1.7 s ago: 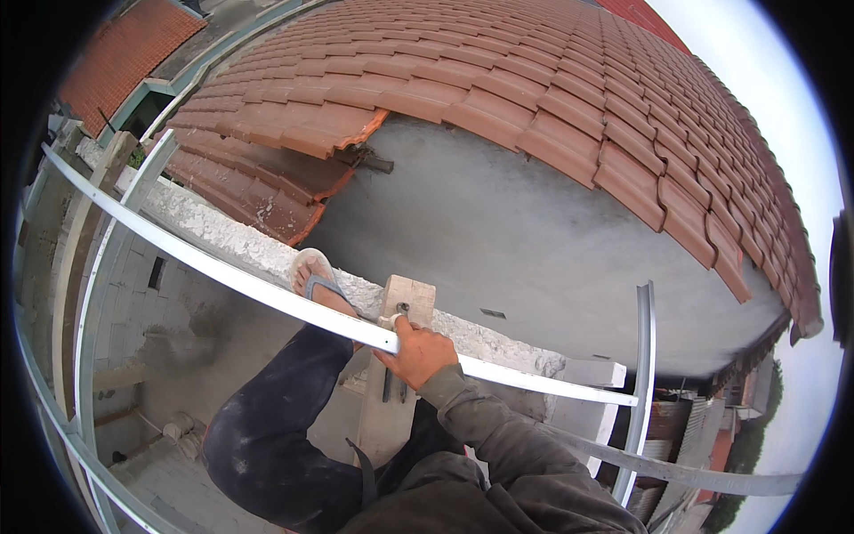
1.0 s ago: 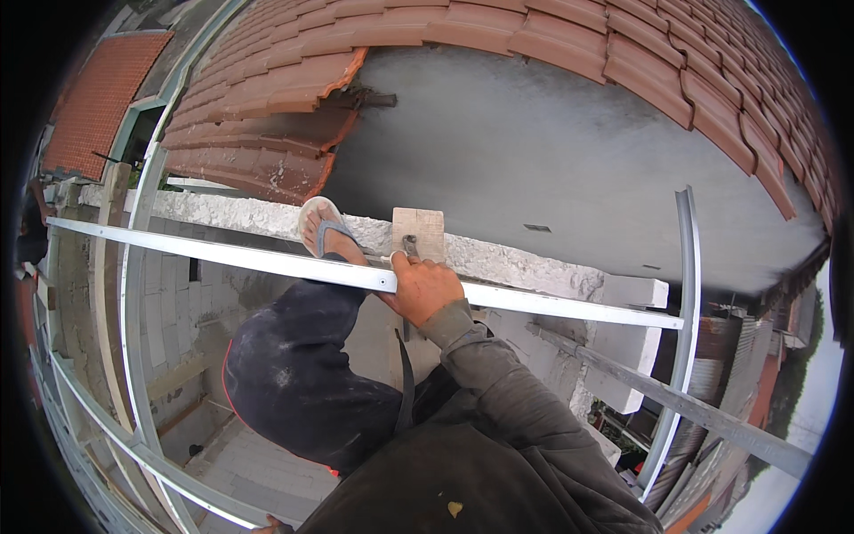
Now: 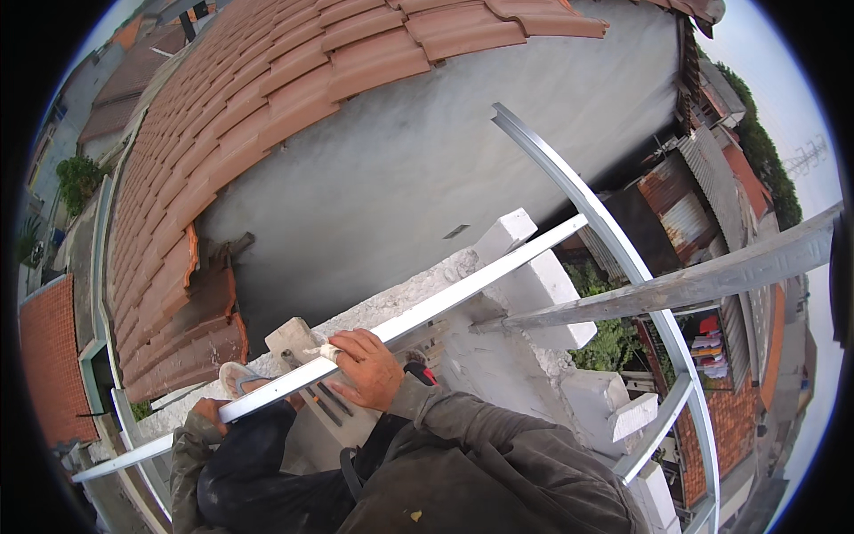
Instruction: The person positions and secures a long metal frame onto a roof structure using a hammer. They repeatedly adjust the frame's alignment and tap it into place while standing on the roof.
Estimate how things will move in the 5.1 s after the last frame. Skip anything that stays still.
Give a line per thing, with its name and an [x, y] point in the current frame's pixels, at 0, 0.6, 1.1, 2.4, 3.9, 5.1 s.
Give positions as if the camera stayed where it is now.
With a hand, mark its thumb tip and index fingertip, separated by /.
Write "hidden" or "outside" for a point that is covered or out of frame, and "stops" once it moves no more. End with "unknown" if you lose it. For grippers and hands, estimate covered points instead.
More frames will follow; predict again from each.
long silver metal frame: [367, 340] [382, 321] [431, 297] [464, 282] [468, 279] [475, 280]
left hand: [230, 424]/[232, 406] [246, 408]/[241, 387] [375, 348]/[352, 286] [419, 320]/[421, 301] [420, 317]/[422, 299] [455, 303]/[451, 287]
right hand: [334, 383]/[334, 355] [598, 310]/[598, 321] [628, 270]/[652, 264] [609, 234]/[623, 235] [607, 224]/[612, 224] [604, 218]/[610, 218]

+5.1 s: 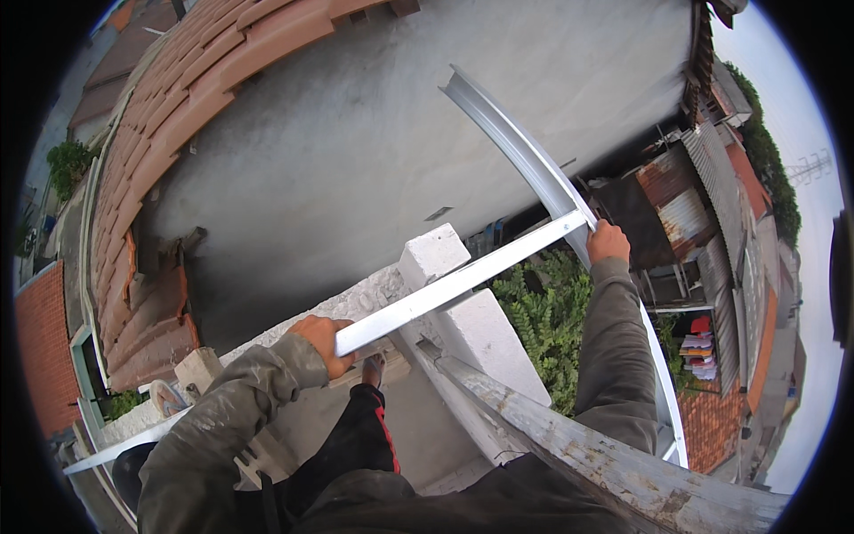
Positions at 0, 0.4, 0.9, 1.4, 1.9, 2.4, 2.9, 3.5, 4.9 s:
pincers with orange-black handles: [234, 448] [234, 448] [234, 448] [234, 448] [234, 448] [234, 448] [234, 448] [259, 410] [722, 388]
long silver metal frame: [394, 316] [391, 318] [378, 319] [382, 319] [376, 332] [328, 342] [290, 355] [315, 329] [444, 266]
left hand: [350, 359]/[353, 331] [348, 356]/[353, 332] [310, 386]/[304, 353] [314, 380]/[306, 355] [317, 378]/[305, 351] [328, 357]/[312, 309] [283, 397]/[267, 340] [282, 376]/[269, 343] [527, 144]/[487, 158]
right hand: [592, 231]/[601, 232] [592, 233]/[600, 233] [587, 253]/[608, 248] [588, 255]/[611, 252] [594, 253]/[614, 251] [702, 312]/[689, 311] [268, 469]/[274, 449] [261, 433]/[263, 412] [707, 413]/[716, 393]

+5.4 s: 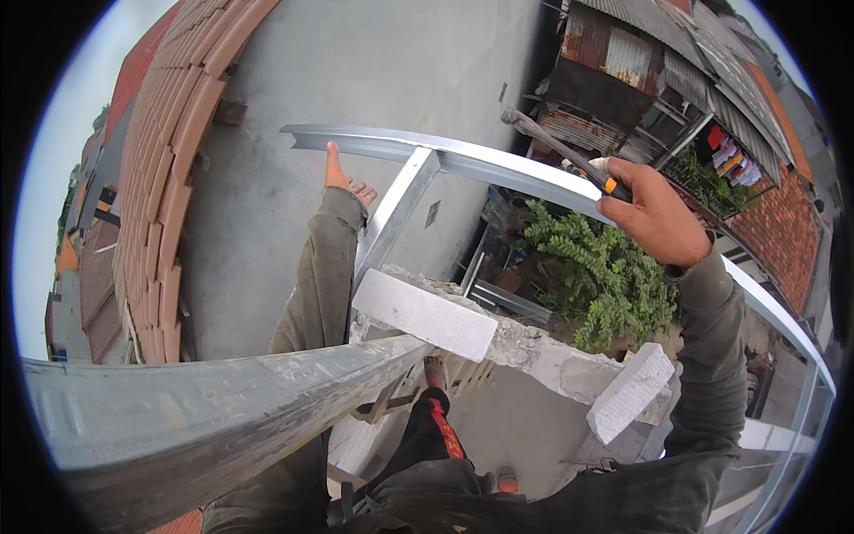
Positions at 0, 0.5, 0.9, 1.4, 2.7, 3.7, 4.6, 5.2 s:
pincers with orange-black handles: [563, 151] [471, 127] [500, 90] [447, 156] [442, 118] [444, 118] [444, 110] [451, 111]
long silver metal frame: [374, 240] [399, 209] [401, 207] [396, 206] [386, 212] [347, 284] [348, 273] [271, 531]
left hand: [329, 144]/[347, 179] [382, 118]/[386, 140] [398, 125]/[399, 136] [395, 129]/[396, 139] [399, 223]/[377, 217] [313, 403]/[298, 394] [313, 391]/[293, 390] [255, 527]/outside
right hand: [607, 203]/[598, 181] [513, 148]/[513, 146] [523, 114]/[525, 114] [499, 161]/[504, 156] [464, 147]/[475, 142] [458, 147]/[472, 139] [453, 139]/[471, 131] [205, 334]/[201, 319]

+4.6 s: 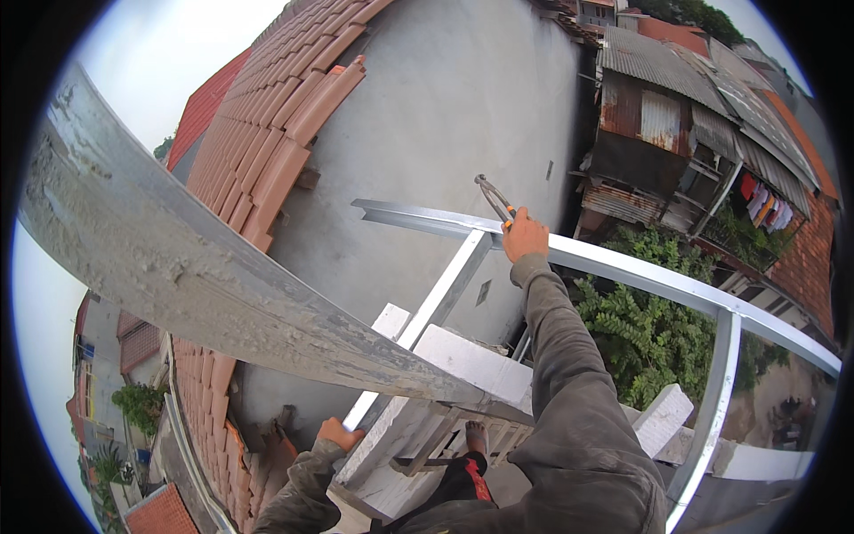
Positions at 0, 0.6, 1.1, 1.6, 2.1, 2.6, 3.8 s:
pincers with orange-black handles: [496, 202] [503, 201] [507, 201] [516, 202] [515, 204] [496, 212] [555, 263]
long silver metal frame: [411, 334] outside [326, 483] [363, 432] [372, 422] [363, 423] [453, 309]
left hand: [362, 433]/[343, 431] outside outside/[282, 530] outside outside [239, 484]/[228, 490] [492, 228]/[488, 225]
right hand: [504, 227]/[518, 220] [266, 368]/[265, 355] [478, 233]/[493, 222] [520, 225]/[537, 217] [520, 228]/[535, 218] [511, 228]/[525, 219] [538, 289]/[548, 292]

